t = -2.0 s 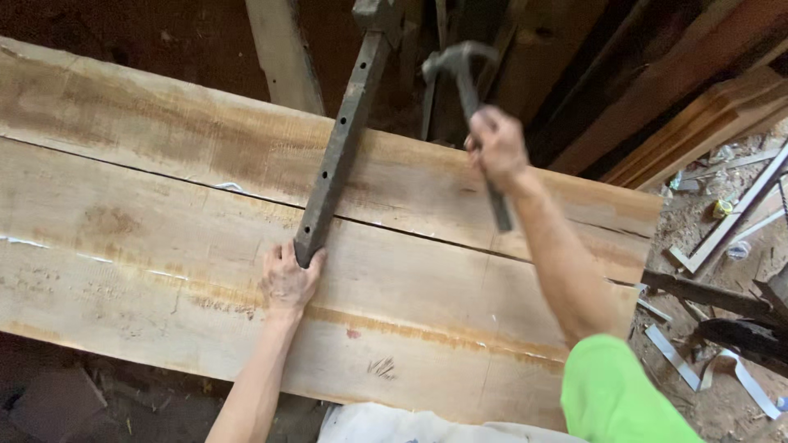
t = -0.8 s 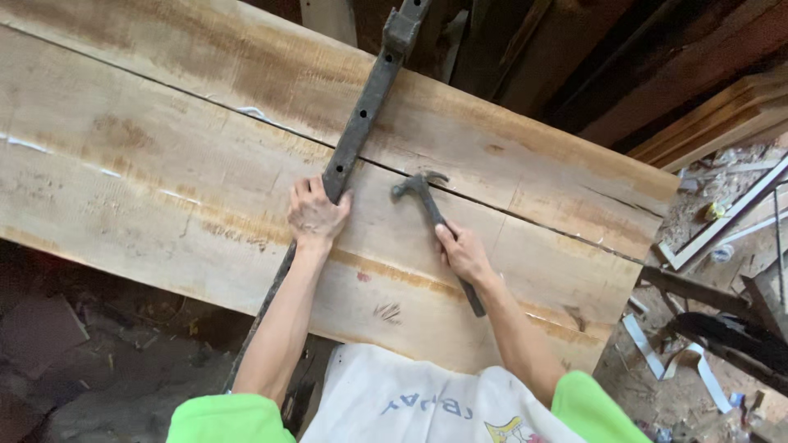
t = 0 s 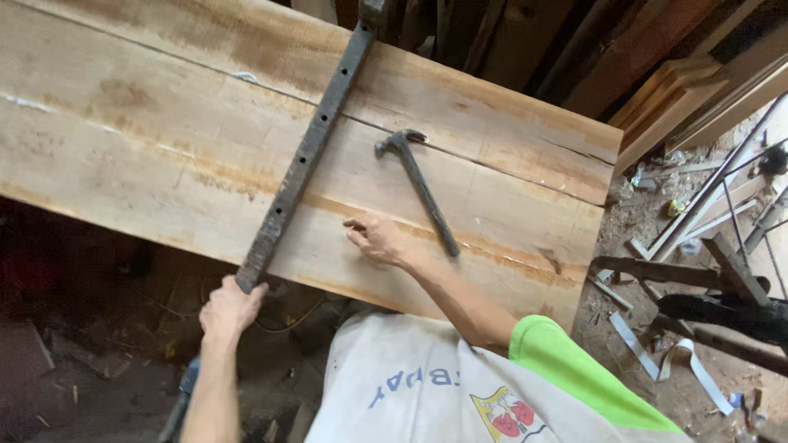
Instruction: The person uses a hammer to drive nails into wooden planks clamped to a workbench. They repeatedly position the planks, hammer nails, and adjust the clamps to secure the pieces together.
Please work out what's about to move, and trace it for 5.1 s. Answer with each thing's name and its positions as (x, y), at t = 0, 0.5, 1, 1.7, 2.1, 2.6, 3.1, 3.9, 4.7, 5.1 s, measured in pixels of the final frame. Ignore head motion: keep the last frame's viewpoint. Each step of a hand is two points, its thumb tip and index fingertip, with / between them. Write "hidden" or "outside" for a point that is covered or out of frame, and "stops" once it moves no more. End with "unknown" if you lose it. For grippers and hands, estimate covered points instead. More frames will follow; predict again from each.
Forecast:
claw hammer: (417, 185) (417, 185) (417, 185) (412, 186) (452, 210) (460, 242) stops
long metal bar clamp: (318, 133) (371, 153) (377, 168) (380, 162) (384, 165) (383, 164) (384, 158) (400, 154) (497, 204) (503, 204)
left hand: (267, 288)/(237, 288) (338, 329)/(299, 310) (343, 353)/(304, 341) (345, 350)/(305, 332) (355, 351)/(318, 333) (351, 365)/(321, 344) (346, 370)/(320, 349) (324, 406)/(305, 389) (399, 406)/(378, 377) (418, 404)/(395, 377)
right hand: (349, 233)/(346, 223) (376, 290)/(370, 280) (409, 259)/(407, 245) (411, 237)/(415, 228) (442, 264)/(449, 256) (386, 233)/(403, 213) (363, 180)/(392, 169) (367, 212)/(367, 217) (480, 215)/(479, 224) (484, 218)/(491, 218)

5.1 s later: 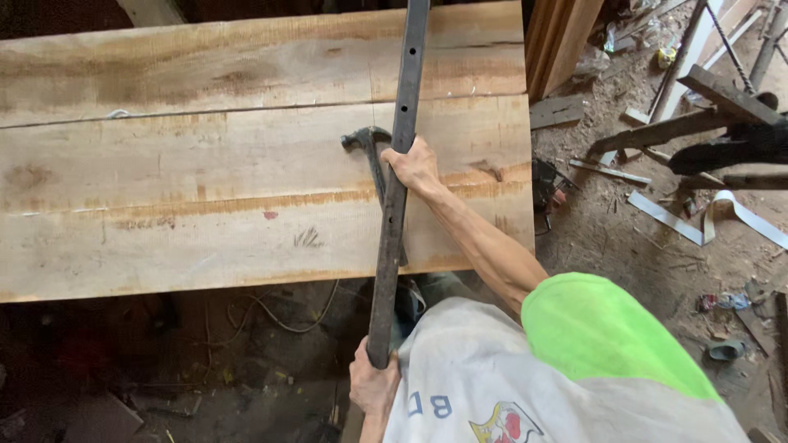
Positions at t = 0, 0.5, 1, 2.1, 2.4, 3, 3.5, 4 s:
long metal bar clamp: (404, 129) (407, 143) (430, 137) (456, 152) (450, 198) (459, 116) (477, 121) (453, 131)
left hand: (393, 352)/(365, 334) (393, 350)/(376, 329) (419, 351)/(395, 329) (465, 320)/(437, 304) (460, 326)/(438, 310) (466, 317)/(441, 307) (484, 261)/(448, 256) (462, 225)/(427, 235)
right hand: (385, 151)/(400, 148) (515, 203)/(540, 205) (519, 205)/(525, 215) (524, 189)/(510, 201) (524, 190)/(515, 204) (520, 194)/(514, 206) (511, 205)/(509, 213) (565, 199)/(561, 205)

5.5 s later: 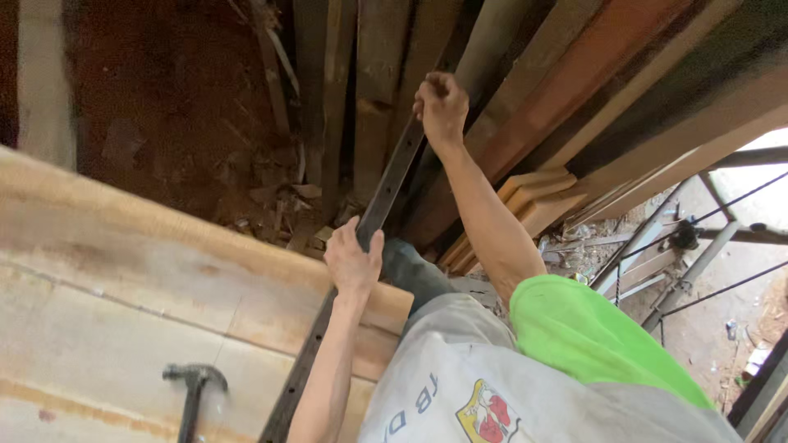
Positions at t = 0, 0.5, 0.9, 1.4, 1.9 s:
long metal bar clamp: (330, 314) (340, 273) (348, 280) (344, 266) (342, 255)
left hand: (378, 233)/(352, 216) (394, 205)/(372, 188) (393, 208)/(367, 191) stops
right hand: (426, 83)/(424, 78) (431, 85)/(463, 59) (423, 84)/(465, 66) (419, 80)/(465, 75) (449, 31)/(503, 24)

